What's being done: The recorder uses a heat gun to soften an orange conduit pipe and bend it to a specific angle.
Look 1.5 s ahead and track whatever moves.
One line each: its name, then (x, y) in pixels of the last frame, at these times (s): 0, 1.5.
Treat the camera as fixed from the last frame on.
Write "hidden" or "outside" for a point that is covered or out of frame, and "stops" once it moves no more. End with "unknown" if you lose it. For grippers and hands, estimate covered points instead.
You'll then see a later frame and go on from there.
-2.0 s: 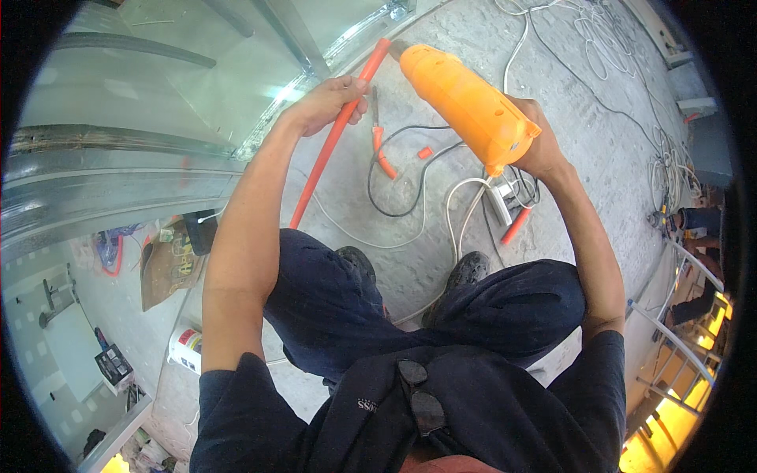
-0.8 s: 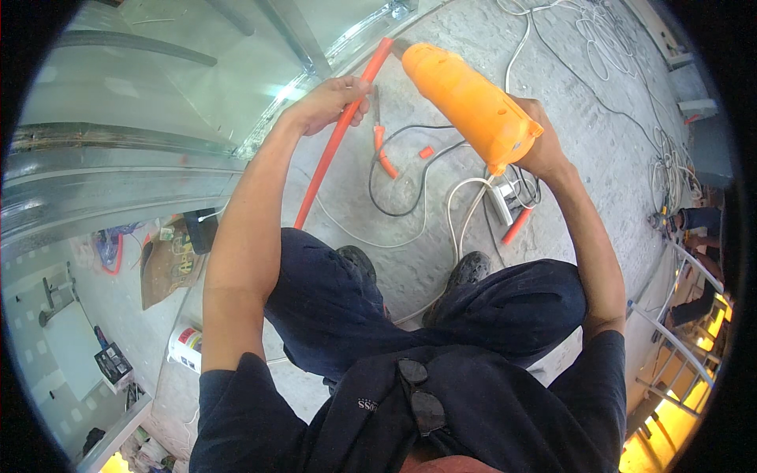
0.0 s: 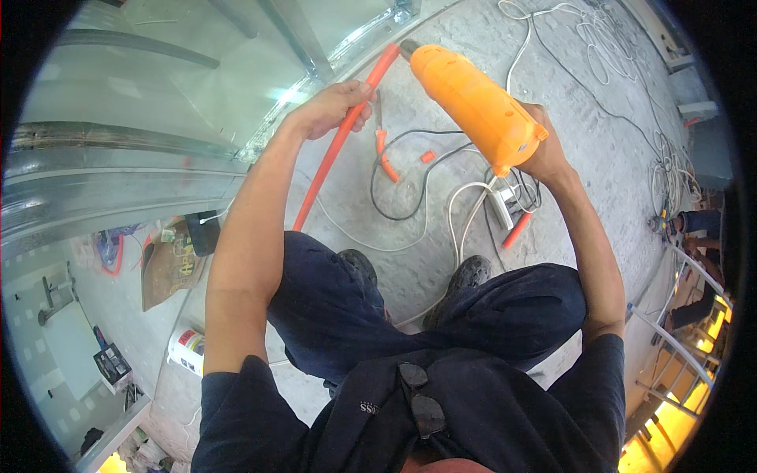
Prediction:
orange heat gun: (477, 106) (468, 119)

